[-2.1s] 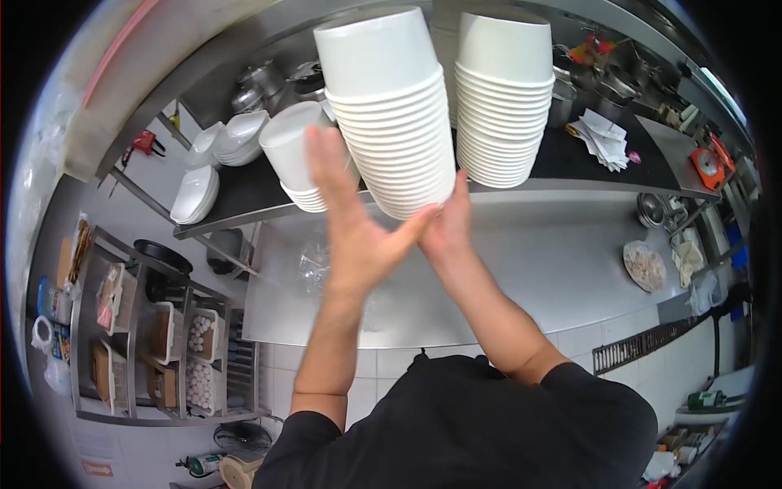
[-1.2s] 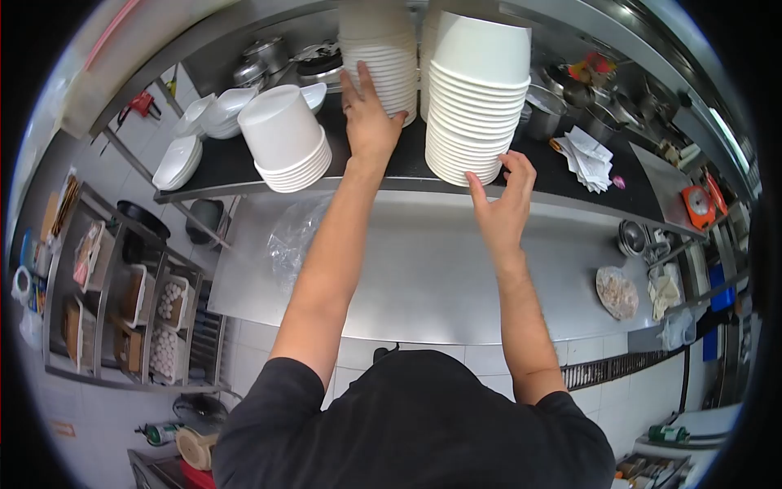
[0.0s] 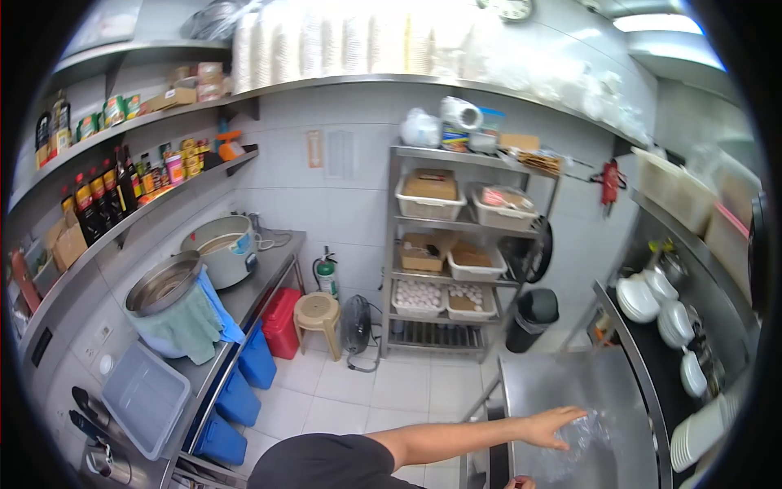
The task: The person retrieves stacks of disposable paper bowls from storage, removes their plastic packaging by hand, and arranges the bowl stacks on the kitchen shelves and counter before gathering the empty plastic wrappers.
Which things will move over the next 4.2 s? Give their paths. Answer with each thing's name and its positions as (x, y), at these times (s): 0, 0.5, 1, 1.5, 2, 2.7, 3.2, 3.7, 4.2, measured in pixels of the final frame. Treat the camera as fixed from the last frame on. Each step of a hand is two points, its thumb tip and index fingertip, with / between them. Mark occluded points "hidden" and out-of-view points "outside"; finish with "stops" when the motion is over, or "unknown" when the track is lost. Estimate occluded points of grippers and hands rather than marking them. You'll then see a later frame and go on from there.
tall stack of white paper bowls: (286, 43) (286, 43) (286, 43) (288, 51) (313, 79) (392, 174) (472, 464) outside hidden
clear plastic sleeve: (286, 43) (286, 43) (286, 43) (287, 50) (316, 73) (401, 152) (472, 439) outside hidden
left hand: (562, 449)/(585, 411) (402, 235)/(401, 212) (296, 98)/(284, 93) (297, 52)/(285, 50) (305, 47)/(302, 48) (347, 153)/(353, 159) (512, 403)/(524, 443) outside unknown
right hand: (511, 483)/(516, 478) (399, 343)/(400, 334) (370, 234)/(370, 229) (376, 277)/(382, 276) (374, 201)/(381, 198) (393, 223)/(398, 214) outside outside unknown

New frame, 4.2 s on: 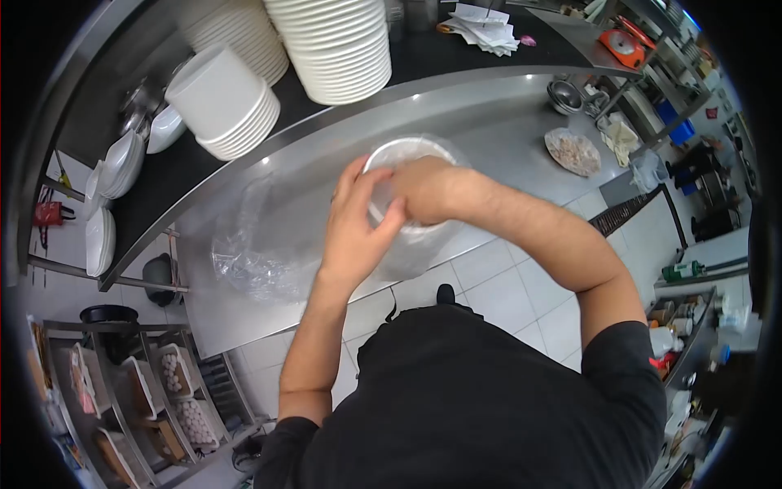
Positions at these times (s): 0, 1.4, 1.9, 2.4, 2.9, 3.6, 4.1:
clear plastic sleeve: (413, 208) (388, 153) (389, 157) (411, 164) (381, 149) (365, 192) (344, 202)
left hand: (395, 207)/(381, 170) (404, 161)/(396, 147) (398, 169)/(391, 150) (382, 168)/(370, 140) (361, 171)/(352, 143) (365, 231)/(353, 212) (371, 235)/(346, 208)
right hand: (412, 211)/(409, 205) (428, 176)/(435, 165) (421, 169)/(424, 156) (479, 142)/(476, 127) (445, 146)/(444, 148) (462, 205)/(453, 182) (451, 214)/(452, 181)

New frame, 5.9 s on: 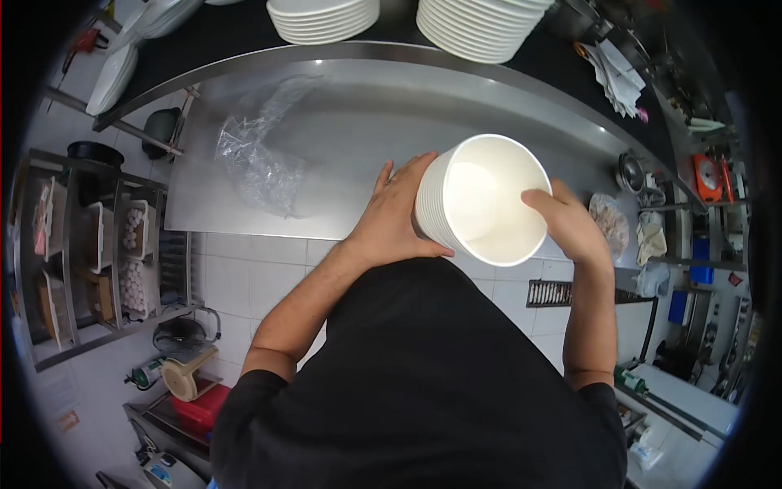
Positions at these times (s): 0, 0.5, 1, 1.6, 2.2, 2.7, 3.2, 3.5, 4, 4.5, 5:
short stack of white paper bowls: (323, 17) (323, 17) (323, 17) (318, 18) outside outside outside outside outside stops
tall stack of white paper bowls: (480, 199) (529, 211) (529, 133) outside (559, 112) (377, 185) (339, 126) (340, 15) outside outside outside
left hand: (445, 253)/(430, 155) (471, 269)/(531, 205) unknown
right hand: (524, 197)/(516, 195) (582, 240)/(571, 196) (551, 187)/(588, 141) unknown

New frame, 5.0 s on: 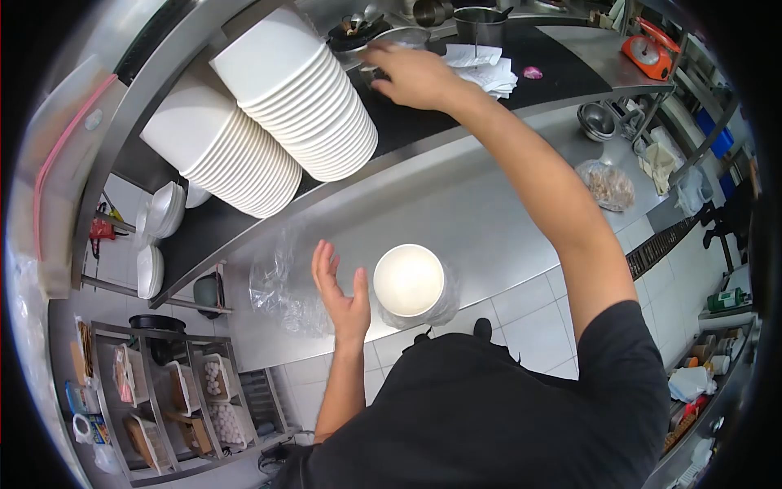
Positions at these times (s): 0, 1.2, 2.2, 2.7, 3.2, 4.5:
tall stack of white paper bowls: (409, 282) (409, 282) (456, 263) (475, 245) (493, 261) (437, 75)
clear plastic sleeve: (428, 311) (428, 311) (422, 280) (461, 228) (485, 233) (417, 280)
small metal shaker: (374, 77) (520, 30) hidden hidden hidden hidden
left hand: (359, 267)/(328, 243) (398, 331)/(357, 281) (416, 290)/(406, 272) (390, 194)/(399, 201) (423, 218)/(427, 208) (434, 201)/(383, 150)
right hand: (376, 82)/(366, 57) (511, 39)/(510, 17) (439, 291)/(450, 285) (526, 257)/(515, 249) (552, 271)/(531, 259) (510, 123)/(472, 104)

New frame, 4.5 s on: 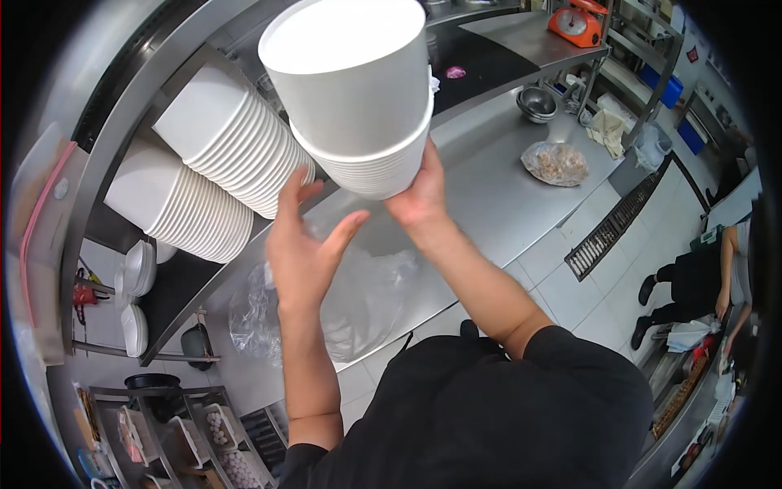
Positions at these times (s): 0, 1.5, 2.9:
tall stack of white paper bowls: (357, 98) (318, 101) (318, 101)
clear plastic sleeve: (364, 293) (364, 293) (398, 315)
bunch of white paper slips: hidden (386, 83) (505, 277)
left hand: (364, 217)/(311, 180) (406, 178)/(390, 166) (348, 290)/(348, 290)
right hand: (430, 127)/(393, 117) (407, 102)/(396, 87) (522, 278)/(521, 273)

